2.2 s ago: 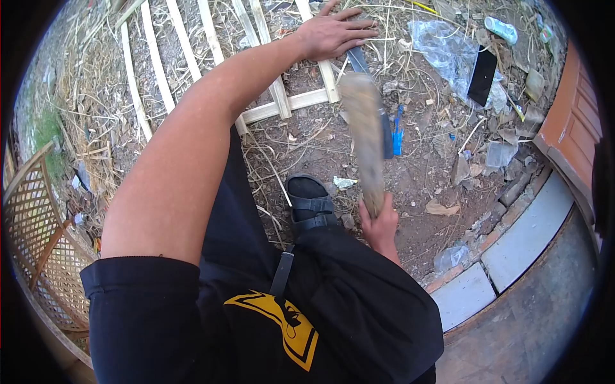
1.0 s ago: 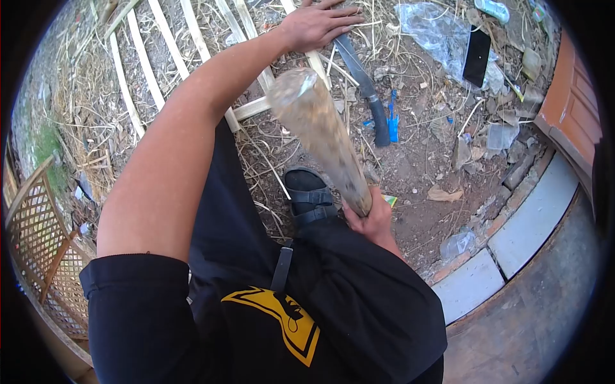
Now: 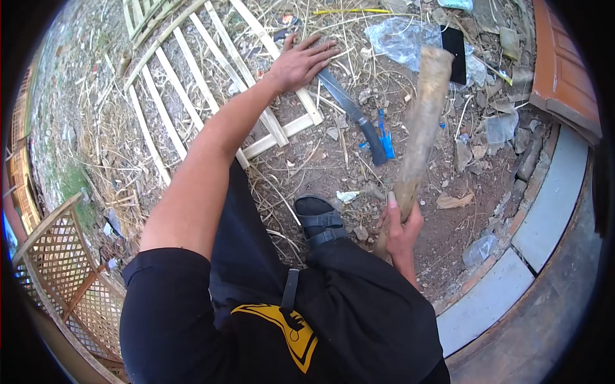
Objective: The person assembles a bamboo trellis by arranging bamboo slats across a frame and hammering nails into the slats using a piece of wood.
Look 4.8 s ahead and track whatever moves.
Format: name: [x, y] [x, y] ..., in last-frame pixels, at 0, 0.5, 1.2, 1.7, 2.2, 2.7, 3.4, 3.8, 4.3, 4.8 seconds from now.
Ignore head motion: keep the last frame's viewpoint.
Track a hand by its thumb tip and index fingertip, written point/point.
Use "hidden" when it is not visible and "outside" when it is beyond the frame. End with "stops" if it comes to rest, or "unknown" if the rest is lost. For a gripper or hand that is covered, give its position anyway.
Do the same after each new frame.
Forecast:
thick wooden stick: [417, 149] [369, 163] [374, 150] [330, 147] [327, 142] [313, 141] [304, 127] [347, 102] [391, 136] [368, 162]
bamboo slat trellis frame: [213, 82] [199, 90] [171, 112] [57, 199] [25, 150] [20, 201] hidden [59, 181] [195, 112] [202, 114]
left hand: [325, 62]/[338, 49] [311, 108]/[302, 96] [286, 143]/[282, 96] [99, 107]/[91, 70] unknown
right hand: [386, 200]/[388, 196] [357, 210]/[361, 210] [360, 183]/[361, 185] [322, 190]/[329, 190] [320, 189]/[329, 189] [309, 190]/[318, 184] [299, 182]/[309, 179] [324, 156]/[326, 157] [374, 161]/[373, 158] [354, 196]/[361, 197]

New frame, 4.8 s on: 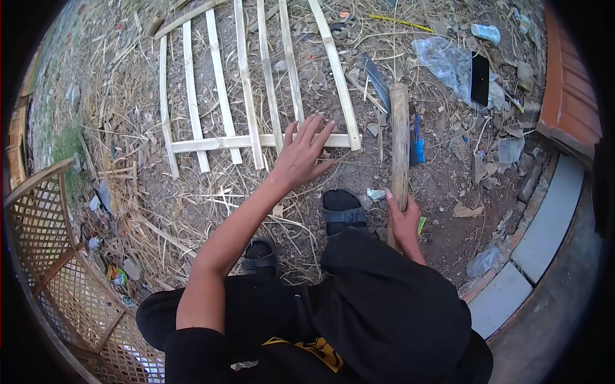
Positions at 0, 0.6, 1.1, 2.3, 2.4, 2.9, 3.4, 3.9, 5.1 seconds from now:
thick wooden stick: [400, 163] [380, 152] stops
bamboo slat trellis frame: [246, 82] [248, 87] [247, 94] [248, 93] [247, 92] [248, 82] [232, 103] [231, 105] [238, 97]
left hand: [334, 157]/[331, 121] [215, 139]/[203, 124] [227, 156]/[221, 158] [244, 155]/[236, 159] [234, 159]/[230, 156] [183, 164]/[172, 161] [179, 172]/[183, 170] [180, 180]/[183, 173] [187, 177]/[188, 171]
right hand: [389, 192]/[391, 196] [351, 183]/[362, 163] [297, 173]/[309, 135] [255, 183]/[247, 161] [241, 180]/[233, 156] [236, 175]/[230, 159] [226, 177]/[218, 159] [216, 182]/[198, 162] [214, 186]/[198, 167]

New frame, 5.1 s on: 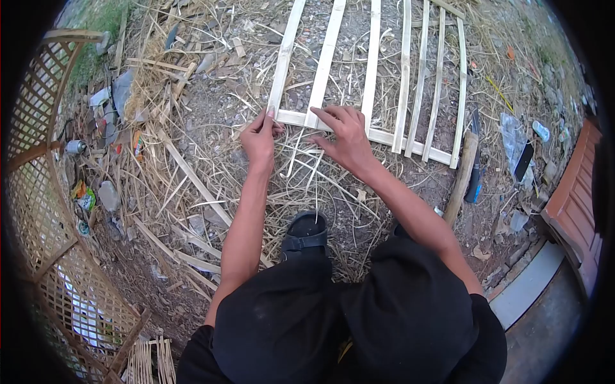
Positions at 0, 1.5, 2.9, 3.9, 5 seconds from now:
left hand: [272, 112]/[269, 107] [341, 129]/[340, 105] [355, 139]/[365, 127] [379, 153]/[413, 144] [376, 154]/[407, 144]
right hand: [315, 139]/[314, 109] [380, 149]/[389, 133] [381, 149]/[391, 133] [428, 168]/[431, 155] [414, 163]/[432, 154]

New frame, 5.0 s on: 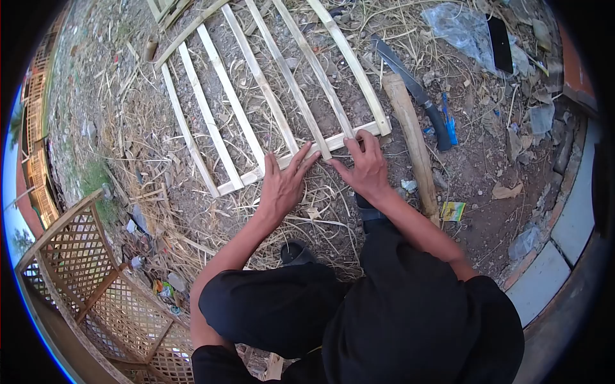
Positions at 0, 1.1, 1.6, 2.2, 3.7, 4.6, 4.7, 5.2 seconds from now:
bamboo slat trellis frame: [264, 84] [259, 79] [275, 109] stops
small metal nail: hidden hidden hidden hidden [357, 130] [345, 136] stops
left hand: [295, 177]/[316, 149] [342, 149]/[344, 127] [352, 152]/[349, 124] [358, 145]/[347, 123] [357, 148]/[347, 117] [351, 144]/[348, 129] stops
right hand: [334, 161]/[347, 140] [361, 178]/[360, 166] [368, 171]/[362, 160] [450, 96]/[452, 90] [367, 133]/[362, 125] [358, 137]/[350, 133] stops

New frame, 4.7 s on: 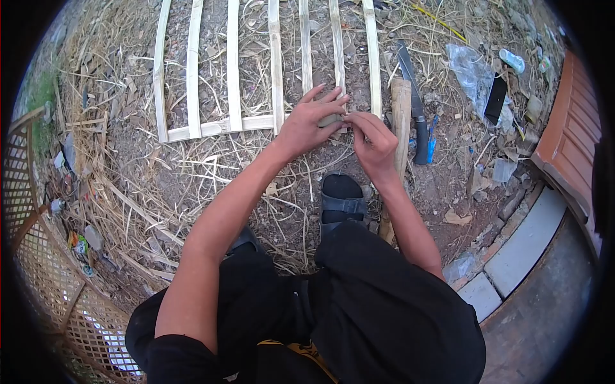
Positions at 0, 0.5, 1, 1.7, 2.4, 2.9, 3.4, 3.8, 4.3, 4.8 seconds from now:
thick wooden stick: [400, 156] [400, 156] [400, 156] [400, 156] [398, 153] [370, 162] [379, 165] [370, 164] [380, 169] [380, 165]
left hand: [341, 128]/[345, 112] [343, 128]/[344, 110] [342, 123]/[343, 110] [337, 120]/[341, 115] stops
right hand: [355, 123]/[352, 116] [355, 121]/[351, 114] [356, 121]/[351, 114] [352, 126]/[347, 120] [385, 185]/[407, 177] [369, 215]/[388, 194] [368, 219]/[386, 201] stops

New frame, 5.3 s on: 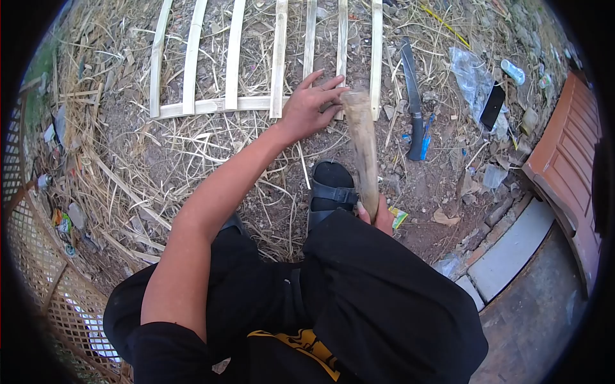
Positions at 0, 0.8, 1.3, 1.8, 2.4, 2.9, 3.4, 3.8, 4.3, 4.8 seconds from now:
thick wooden stick: [364, 156] [376, 164] [365, 160] [384, 157] [389, 161] [370, 149] [362, 154] [378, 149] [385, 153] [385, 153]
left hand: [339, 106]/[343, 97] [339, 107]/[338, 104] [338, 108]/[341, 100] [336, 107]/[347, 90] [336, 107]/[344, 71] [338, 106]/[345, 71] [333, 104]/[345, 73] [338, 106]/[343, 70] [340, 105]/[342, 69] [339, 122]/[348, 87]
right hand: [358, 204]/[370, 194] [360, 211]/[373, 199] [359, 208]/[374, 198] [367, 206]/[378, 198] [368, 209]/[378, 200] [366, 199]/[377, 192] [364, 202]/[376, 195] [369, 198]/[380, 192] [375, 205]/[385, 195] [373, 201]/[378, 201]

